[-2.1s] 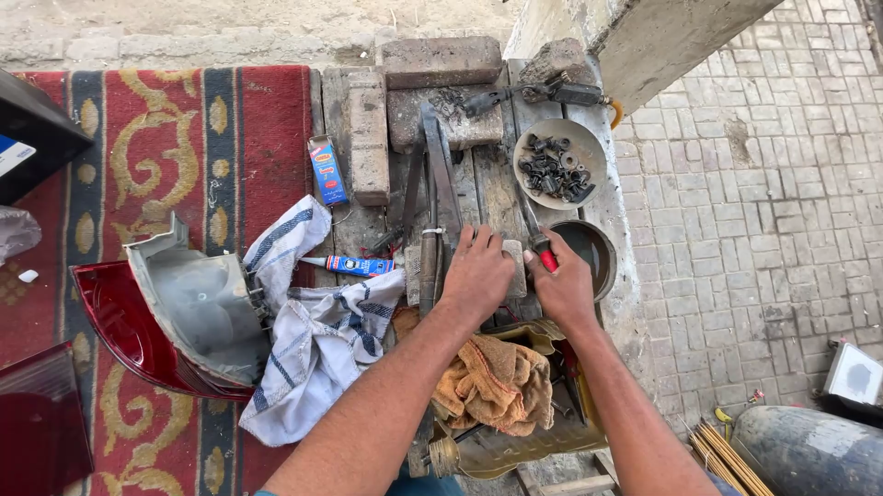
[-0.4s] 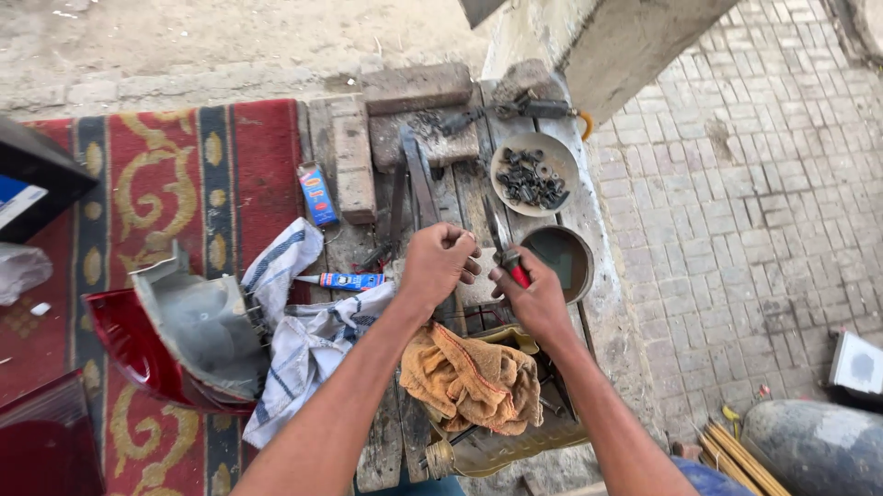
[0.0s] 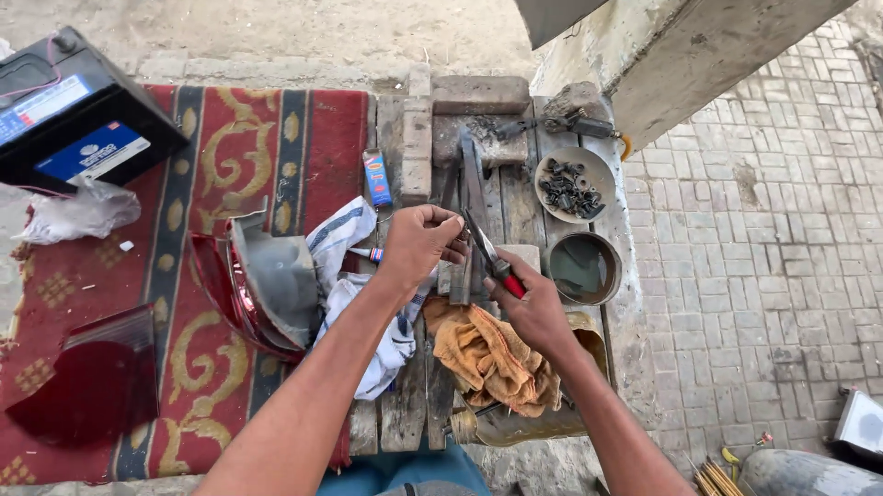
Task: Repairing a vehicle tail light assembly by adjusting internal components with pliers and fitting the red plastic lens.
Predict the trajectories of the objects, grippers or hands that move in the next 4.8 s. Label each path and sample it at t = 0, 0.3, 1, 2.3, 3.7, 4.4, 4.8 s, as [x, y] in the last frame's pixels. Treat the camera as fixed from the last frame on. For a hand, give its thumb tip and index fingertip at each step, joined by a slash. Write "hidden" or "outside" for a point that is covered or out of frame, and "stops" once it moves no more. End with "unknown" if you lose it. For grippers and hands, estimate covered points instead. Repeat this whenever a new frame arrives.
red-handled pliers: [497, 265] [471, 275] [478, 284] [457, 288] [453, 267] [475, 247] [506, 165]
left hand: [460, 222]/[462, 228] [430, 232]/[433, 235] [435, 240]/[437, 232] [433, 234]/[435, 234] [421, 225]/[427, 227] [420, 216]/[423, 219] [401, 236]/[404, 242]
right hand: [489, 284]/[492, 254] [464, 290]/[469, 258] [464, 296]/[475, 264] [436, 292]/[440, 318] [431, 283]/[446, 307] [457, 268]/[468, 278] [507, 192]/[515, 187]

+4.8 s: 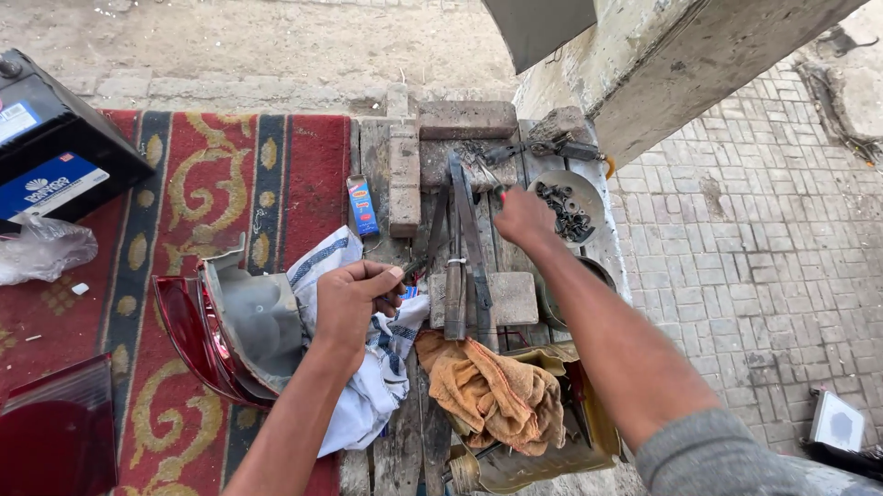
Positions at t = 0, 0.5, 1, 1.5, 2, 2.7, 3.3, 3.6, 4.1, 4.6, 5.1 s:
red-handled pliers: [499, 189] [506, 181] [505, 178] [529, 292] [537, 301] [500, 192] [505, 231] [455, 302] [509, 295] [488, 299] [488, 299]
left hand: [397, 272]/[401, 278] [429, 280]/[433, 286] [425, 284]/[431, 288] [479, 241]/[481, 243] [492, 251]/[492, 253] [417, 267]/[425, 274] [340, 247]/[345, 246] [169, 236]/[164, 224] [135, 250]/[142, 247] [71, 276]/[116, 275] [161, 283]/[166, 304]
right hand: [501, 217]/[509, 211] [515, 202]/[526, 176] [506, 205]/[522, 176] [532, 317]/[531, 275] [530, 319]/[533, 281] [501, 209]/[508, 206] [504, 252]/[507, 251] [432, 316]/[445, 297] [501, 311]/[526, 291] [347, 289]/[370, 273] [267, 292]/[285, 291]

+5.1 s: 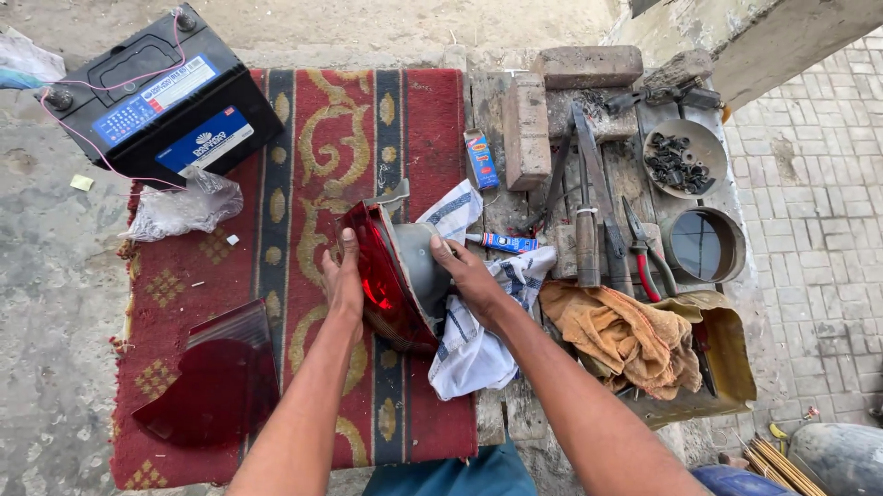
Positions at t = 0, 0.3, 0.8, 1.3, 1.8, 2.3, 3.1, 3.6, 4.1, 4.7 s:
tail light assembly with red lens: [396, 276] [397, 272] [402, 266] [411, 263] [417, 263] [417, 265] [419, 263] [433, 260] [436, 255] [438, 254]
left hand: [347, 226]/[327, 252] [367, 216]/[333, 233] [373, 216]/[339, 229] [401, 218]/[351, 233] [404, 229]/[342, 243] [395, 238]/[366, 263] [395, 231]/[354, 251] [407, 223]/[350, 234] [415, 235]/[360, 226] [405, 234]/[361, 222]
right hand: [434, 236]/[431, 240] [429, 240]/[430, 240] [440, 230]/[451, 220] [452, 235]/[457, 214] [474, 220]/[464, 213] [469, 212]/[455, 212] [471, 231]/[468, 221] [477, 237]/[476, 221] [483, 227]/[474, 224] [496, 215]/[473, 219]

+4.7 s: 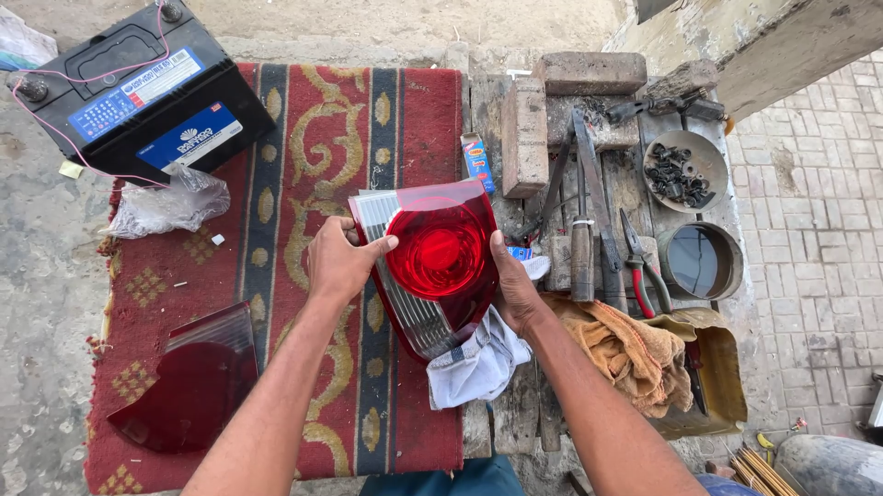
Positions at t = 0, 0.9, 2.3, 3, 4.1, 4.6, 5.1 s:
tail light assembly with red lens: [430, 265] [432, 262] [427, 264] [411, 282] [395, 297] [401, 290] [403, 284]
left hand: [397, 243]/[353, 229] [390, 241]/[359, 217] [377, 237]/[344, 218] [386, 286]/[357, 211] [386, 293]/[341, 236] [398, 290]/[354, 229] [402, 285]/[360, 223]
right hand: [491, 227]/[468, 229] [507, 218]/[460, 226] [494, 208]/[462, 239] [443, 266]/[467, 237] [414, 356]/[439, 333] [382, 385]/[469, 300] [382, 374]/[465, 283]

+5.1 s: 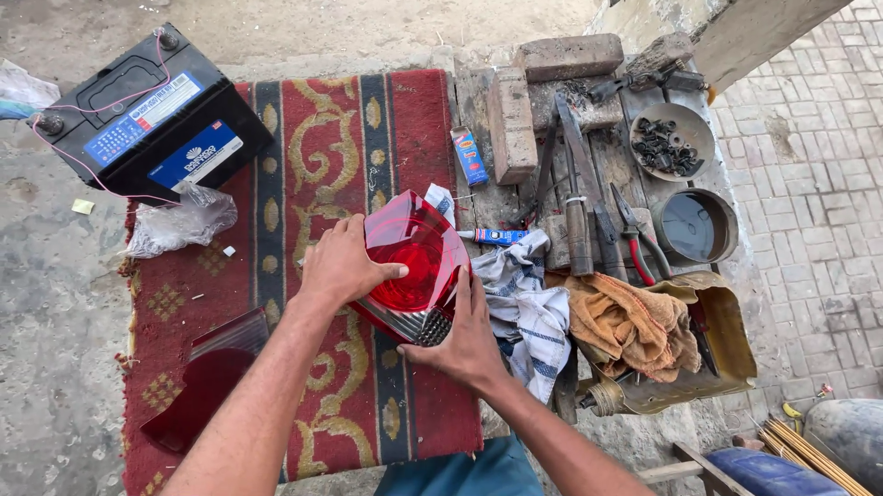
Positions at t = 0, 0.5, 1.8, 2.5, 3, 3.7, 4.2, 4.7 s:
tail light assembly with red lens: [408, 270] [408, 272] [411, 279] [411, 281] [382, 298] [383, 315] [403, 299] [428, 278]
left hand: [407, 272]/[362, 218] [404, 274]/[362, 222] [398, 272]/[361, 236] [400, 274]/[360, 230] [367, 292]/[343, 226] [410, 335]/[361, 238] [411, 320]/[369, 221] [445, 291]/[413, 197]
right hand: [396, 356]/[467, 264] [399, 354]/[467, 262] [418, 332]/[466, 266] [438, 306]/[471, 267] [425, 309]/[444, 282] [425, 321]/[440, 306] [415, 316]/[428, 288] [470, 247]/[456, 261]

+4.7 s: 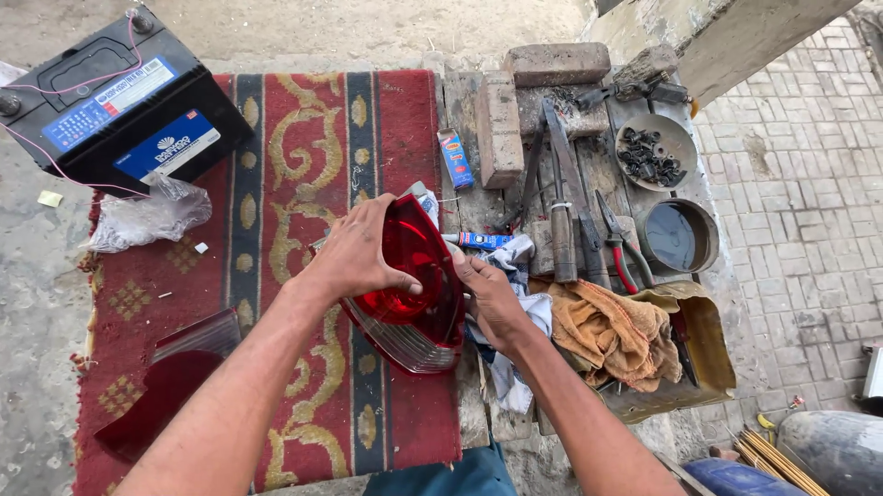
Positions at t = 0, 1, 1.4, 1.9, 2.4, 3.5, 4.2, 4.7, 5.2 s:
tail light assembly with red lens: [407, 282] [418, 273] [418, 274] [417, 275] [420, 269] [424, 268] stops
left hand: [424, 296]/[394, 198] [382, 245]/[329, 222] [379, 244]/[325, 227] [379, 242]/[325, 227] [359, 244]/[328, 221] [349, 236]/[328, 218] [360, 236]/[337, 212] [359, 250]/[327, 195] [366, 263]/[335, 213]
right hand: [451, 251]/[436, 266] [483, 242]/[472, 245] [481, 240]/[470, 243] [478, 239]/[470, 243] [485, 234]/[475, 232] [482, 235]/[481, 250] [459, 246]/[477, 229] [463, 247]/[478, 227] [471, 250]/[498, 228]

